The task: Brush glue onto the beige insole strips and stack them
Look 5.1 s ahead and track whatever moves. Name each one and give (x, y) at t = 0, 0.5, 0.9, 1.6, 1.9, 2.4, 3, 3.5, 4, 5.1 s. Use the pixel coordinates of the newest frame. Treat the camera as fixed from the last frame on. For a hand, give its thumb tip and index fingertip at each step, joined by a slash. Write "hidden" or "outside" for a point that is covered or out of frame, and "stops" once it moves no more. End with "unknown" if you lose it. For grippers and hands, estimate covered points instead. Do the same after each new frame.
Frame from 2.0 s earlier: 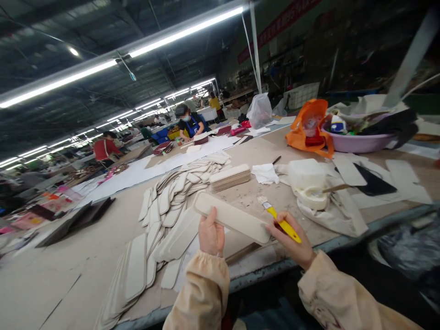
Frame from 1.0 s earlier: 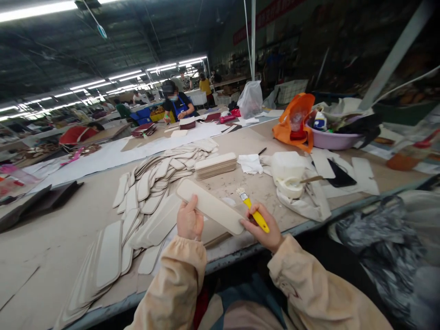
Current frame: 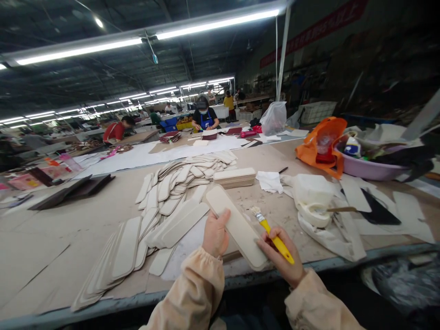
yellow-handled glue brush: (275, 238) (271, 239) (271, 238) (263, 242) (259, 247) (233, 257) (279, 249) (250, 246) (235, 233) (219, 261)
beige two-layer insole strip: (237, 227) (238, 228) (238, 227) (214, 243) (199, 251) (146, 256) (129, 240) (141, 229) stops
left hand: (232, 210)/(227, 205) (232, 211)/(227, 206) (231, 211)/(226, 206) (200, 207)/(201, 204) (200, 222)/(201, 217) (169, 245)/(172, 232) (134, 232)/(127, 226) (221, 261)/(212, 230) (219, 257)/(208, 227) (218, 256)/(207, 227)
right hand: (260, 244)/(271, 240) (257, 246)/(268, 241) (257, 247)/(268, 242) (249, 252)/(261, 246) (243, 259)/(255, 248) (224, 270)/(232, 260) (271, 248)/(273, 245) (250, 243)/(246, 243) (233, 227)/(234, 235) (215, 258)/(216, 261)

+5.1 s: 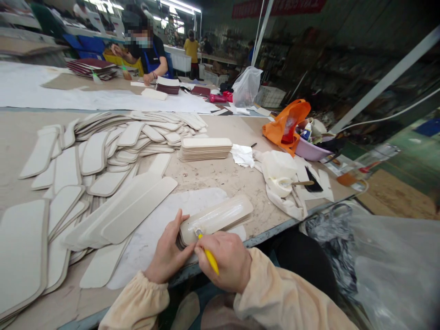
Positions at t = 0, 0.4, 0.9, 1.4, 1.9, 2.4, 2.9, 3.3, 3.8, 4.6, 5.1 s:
yellow-handled glue brush: (207, 251) (228, 217) (234, 215) (218, 211) (235, 213) (247, 212) (259, 210) (205, 258) (265, 206) (259, 214) (256, 229)
right hand: (201, 249)/(201, 251) (225, 211)/(226, 221) (226, 212)/(227, 221) (216, 205)/(218, 214) (229, 208)/(229, 217) (244, 208)/(243, 215) (254, 207)/(251, 208) (200, 260)/(203, 257) (258, 205)/(253, 206) (253, 214)/(248, 212) (249, 228)/(245, 224)

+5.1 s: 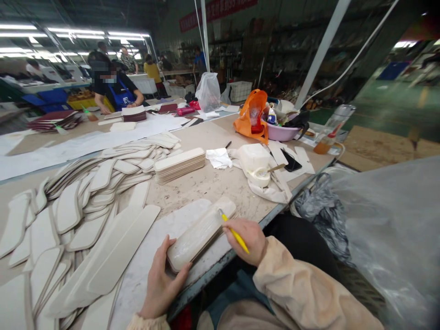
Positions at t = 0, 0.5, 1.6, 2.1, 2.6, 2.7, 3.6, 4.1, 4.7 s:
yellow-handled glue brush: (234, 233) (235, 231) (257, 219) (254, 221) (253, 221) (254, 222) (257, 213) (251, 216) (254, 216)
thin cream insole strip: (126, 248) (126, 248) (126, 248) (127, 241) (124, 242) (126, 239) (145, 235) (123, 246) (222, 275)
left hand: (186, 262)/(168, 237) (186, 262)/(170, 238) (144, 254)/(128, 243) (125, 257)/(115, 256) (123, 256)/(112, 257) (121, 256)/(114, 258) (125, 254)/(125, 260) (108, 255)/(107, 261) (209, 284)/(205, 280)
right hand: (226, 234)/(222, 231) (228, 232)/(224, 231) (250, 219)/(246, 216) (248, 222)/(243, 218) (248, 223)/(244, 218) (249, 223)/(244, 219) (248, 218)/(252, 213) (242, 223)/(247, 217) (243, 223)/(251, 218)

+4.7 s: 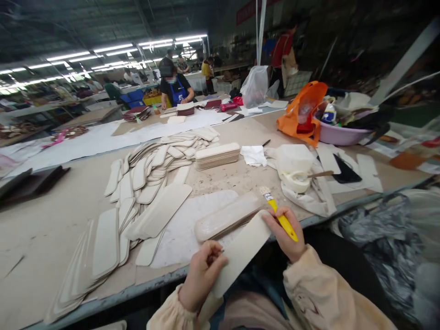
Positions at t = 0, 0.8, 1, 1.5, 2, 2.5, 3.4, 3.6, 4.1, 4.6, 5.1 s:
yellow-handled glue brush: (280, 215) (260, 191) (259, 192) (256, 194) (237, 218) (263, 200) (278, 176) (286, 181) (290, 183) stops
thin cream insole strip: (238, 256) (227, 215) (227, 216) (226, 217) (225, 218) (225, 217) (246, 223) (262, 229) (271, 230) (274, 233) (280, 228)
beige insole backing strip: (229, 214) (229, 214) (229, 214) (229, 214) (229, 214) (231, 216) (263, 222) (284, 229) (296, 232) (298, 234) (300, 229)
left hand: (225, 258)/(222, 254) (203, 226)/(196, 221) (203, 226)/(197, 221) (204, 225)/(199, 222) (206, 225)/(199, 221) (206, 225)/(200, 220) (244, 220)/(240, 219) (259, 225)/(253, 222) (268, 225)/(261, 220) (270, 224)/(267, 222) (282, 258)/(281, 256)
right hand: (266, 218)/(276, 217) (250, 194)/(256, 193) (250, 194)/(255, 194) (250, 196)/(250, 195) (229, 227)/(232, 222) (254, 203)/(257, 201) (263, 181)/(273, 178) (271, 183)/(280, 182) (278, 184)/(286, 183) stops

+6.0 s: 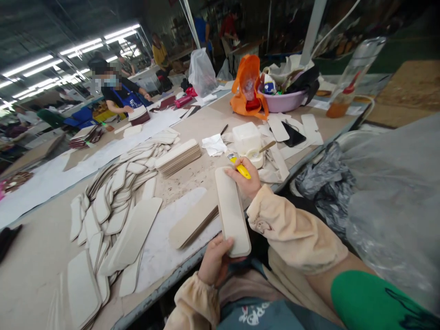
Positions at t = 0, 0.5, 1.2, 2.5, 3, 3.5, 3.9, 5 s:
yellow-handled glue brush: (240, 167) (239, 169) (237, 172) (230, 183) (233, 184) (235, 185) (278, 160) (277, 152)
thin cream insole strip: (232, 211) (233, 211) (230, 216) (217, 245) outside (38, 295) stops
beige insole backing strip: (233, 212) (234, 212) (231, 217) (218, 245) outside (40, 296) stops
left hand: (234, 239)/(240, 237) (240, 243)/(246, 247) (236, 244)/(245, 250) (218, 253)/(215, 261) (50, 299)/(70, 294) unknown
right hand: (227, 172)/(236, 169) (227, 173)/(236, 170) (226, 174)/(234, 173) (216, 194)/(225, 182) unknown

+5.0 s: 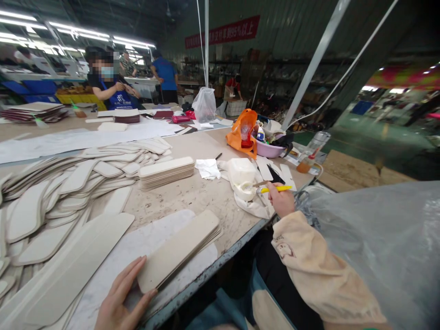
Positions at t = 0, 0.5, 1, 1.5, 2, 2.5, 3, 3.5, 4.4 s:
yellow-handled glue brush: (274, 190) (277, 194) (192, 250) (172, 257) (218, 220) (198, 243) (189, 246) (224, 217) (204, 235)
left hand: (149, 291)/(144, 261) (150, 288)/(143, 260) (153, 293)/(129, 258) (152, 293)/(128, 258) (152, 289)/(131, 257) (153, 290)/(131, 257) (152, 291)/(134, 257) (152, 290)/(136, 256) (151, 289)/(132, 257)
right hand: (268, 183)/(268, 191) (283, 186)/(277, 193) (189, 244)/(189, 251) (166, 254)/(168, 260) (212, 216)/(214, 223) (193, 238)/(196, 246) (185, 242)/(188, 251) (218, 216)/(219, 221) (199, 238)/(196, 237)

